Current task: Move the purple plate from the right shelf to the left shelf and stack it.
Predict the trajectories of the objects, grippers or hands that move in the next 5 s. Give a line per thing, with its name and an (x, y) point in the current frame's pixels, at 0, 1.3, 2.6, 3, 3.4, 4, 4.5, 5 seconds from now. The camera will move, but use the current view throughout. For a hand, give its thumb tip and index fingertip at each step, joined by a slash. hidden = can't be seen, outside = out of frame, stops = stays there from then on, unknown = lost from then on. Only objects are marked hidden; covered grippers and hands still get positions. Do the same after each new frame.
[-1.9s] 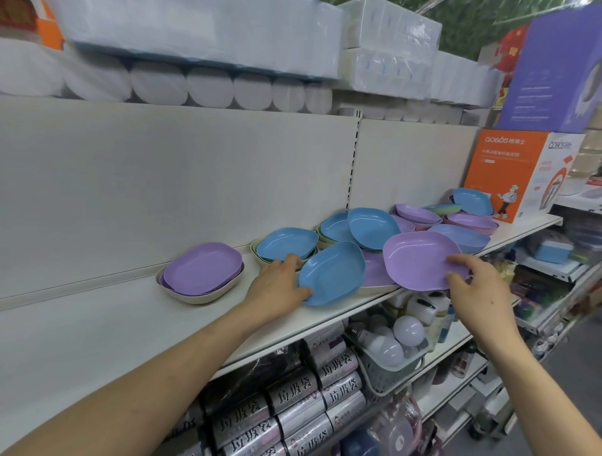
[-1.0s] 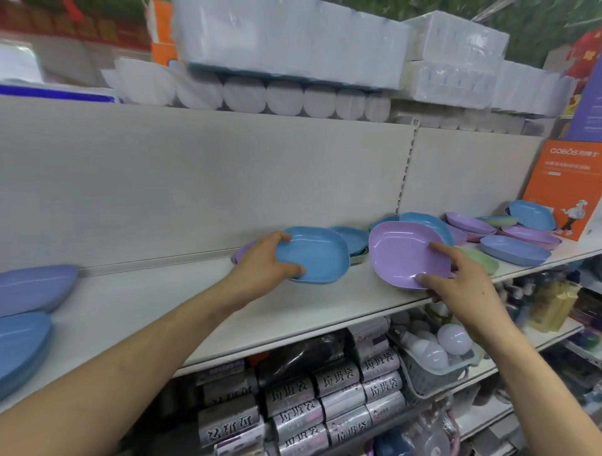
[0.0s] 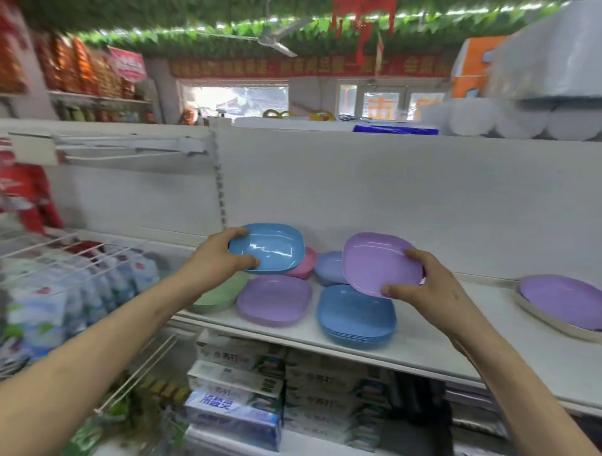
blue plastic plate: (267, 248) (233, 246) (360, 309) stops
purple plastic plate: (381, 264) (276, 297) (266, 295) stops
purple plastic plate: (564, 299) (564, 299) (564, 299) (564, 299) (564, 299) (555, 309) outside outside
purple plastic plate: hidden hidden hidden hidden hidden (513, 313) (541, 318) (526, 304)
left hand: (259, 261)/(249, 232) (226, 255)/(227, 232) (373, 300)/(368, 281) (417, 281)/(415, 267) (432, 285)/(428, 269) (469, 288)/(464, 276) (506, 321)/(476, 291) (471, 280)/(485, 256)
right hand: (384, 288)/(405, 248) (270, 297)/(295, 285) (555, 317)/(555, 310) (601, 318)/outside outside outside outside outside

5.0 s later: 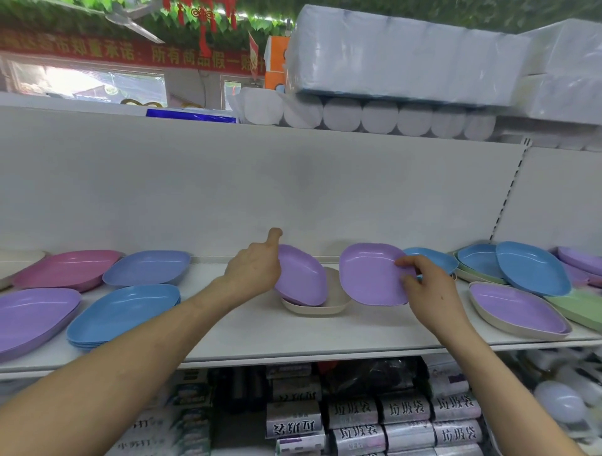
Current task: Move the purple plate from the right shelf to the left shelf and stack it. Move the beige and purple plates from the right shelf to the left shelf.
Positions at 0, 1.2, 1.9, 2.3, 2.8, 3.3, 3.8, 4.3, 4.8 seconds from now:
purple plastic plate: (374, 274) (147, 251) (25, 321) (20, 327) hidden hidden hidden hidden hidden
purple plastic plate: (301, 275) (17, 231) outside outside (37, 323) stops
beige plastic plate: (325, 301) (325, 301) (325, 301) (325, 301) (325, 301) (325, 301) (325, 301) (313, 289) (394, 272)
left hand: (261, 261)/(277, 236) outside outside outside outside/(18, 301) (5, 313)/(32, 293) (158, 252)/(165, 220) (234, 253)/(234, 226) (317, 255)/(309, 233)
right hand: (411, 280)/(398, 264) (127, 274)/(166, 227) outside/(52, 317) outside/(46, 307) (97, 268)/(109, 264) (150, 272)/(160, 268) (311, 282)/(320, 273) (339, 293)/(327, 280) (415, 289)/(418, 256)

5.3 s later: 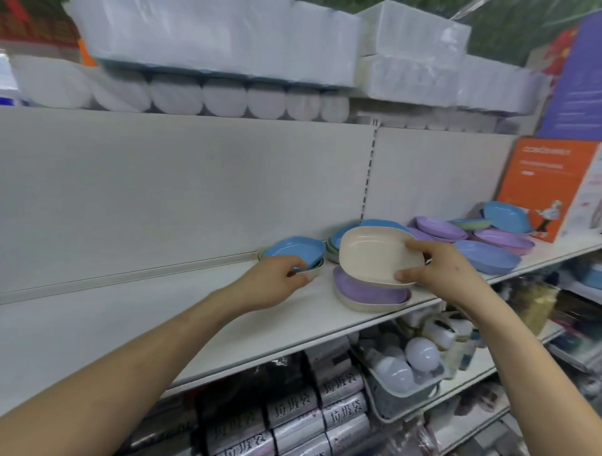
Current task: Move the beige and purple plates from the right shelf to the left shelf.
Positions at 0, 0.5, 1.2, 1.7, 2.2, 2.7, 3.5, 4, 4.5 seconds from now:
beige plastic plate: (380, 256) (423, 263) (398, 259) (239, 260) outside outside outside outside outside
purple plastic plate: (369, 291) (365, 283) (316, 254) (141, 252) outside hidden hidden hidden outside
left hand: (315, 273)/(310, 273) (331, 285)/(330, 270) (293, 252)/(292, 235) (124, 269)/(115, 229) outside unknown
right hand: (398, 278)/(410, 244) (436, 285)/(451, 252) (407, 281)/(420, 245) (267, 280)/(277, 234) (14, 324)/(47, 256) outside outside outside outside

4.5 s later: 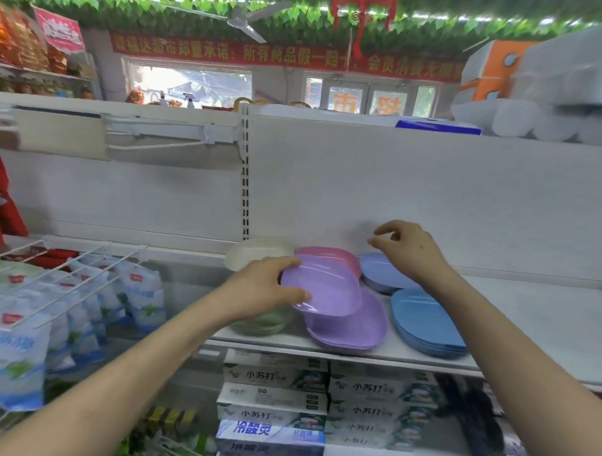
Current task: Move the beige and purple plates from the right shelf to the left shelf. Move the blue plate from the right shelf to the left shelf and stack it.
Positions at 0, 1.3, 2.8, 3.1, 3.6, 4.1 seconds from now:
purple plastic plate: (322, 286) (336, 315) stops
left hand: (311, 295)/(300, 258) outside/(585, 247) outside outside outside outside
right hand: (372, 237)/(374, 235) outside outside outside outside outside

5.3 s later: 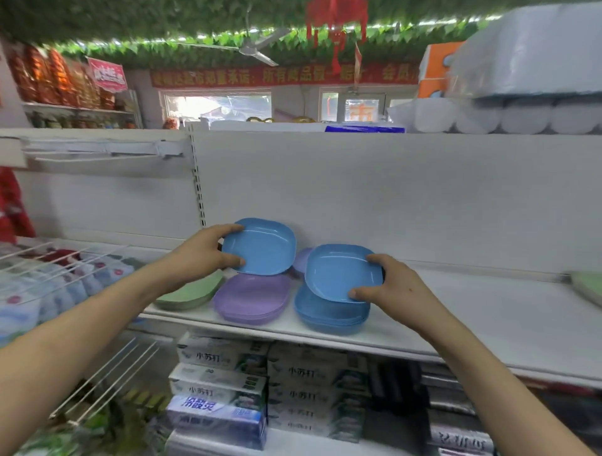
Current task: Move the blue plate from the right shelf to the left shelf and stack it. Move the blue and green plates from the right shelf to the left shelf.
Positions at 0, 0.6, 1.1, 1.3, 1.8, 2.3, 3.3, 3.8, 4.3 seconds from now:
blue plastic plate: (260, 246) (287, 259) (330, 289) (335, 294) stops
blue plastic plate: (342, 272) (331, 297) (333, 320) hidden hidden hidden hidden hidden hidden
left hand: (242, 262)/(245, 229) (272, 272)/(279, 244) (310, 292)/(316, 263) (316, 304)/(322, 272) (332, 296)/(337, 273) (530, 296)/(522, 260) outside outside outside
right hand: (350, 291)/(367, 255) (331, 314)/(353, 294) (402, 285)/(392, 278) (413, 291)/(406, 285) (436, 300)/(430, 294) outside outside outside outside

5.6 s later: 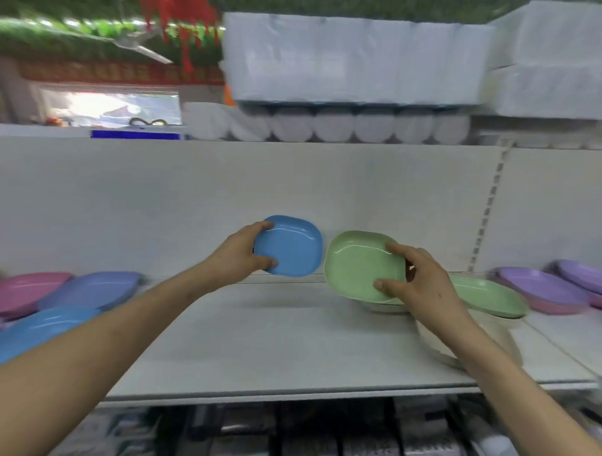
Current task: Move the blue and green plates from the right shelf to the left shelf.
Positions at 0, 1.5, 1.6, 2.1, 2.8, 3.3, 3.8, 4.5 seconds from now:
blue plastic plate: (288, 245) outside outside outside outside outside outside (32, 342)
green plastic plate: (364, 266) outside outside outside outside outside stops
left hand: (266, 262)/(263, 224) outside outside outside outside outside outside (10, 364)/(52, 322)
right hand: (370, 283)/(380, 245) outside/(15, 277) outside outside outside outside outside/(11, 268) (102, 276)/(133, 265)

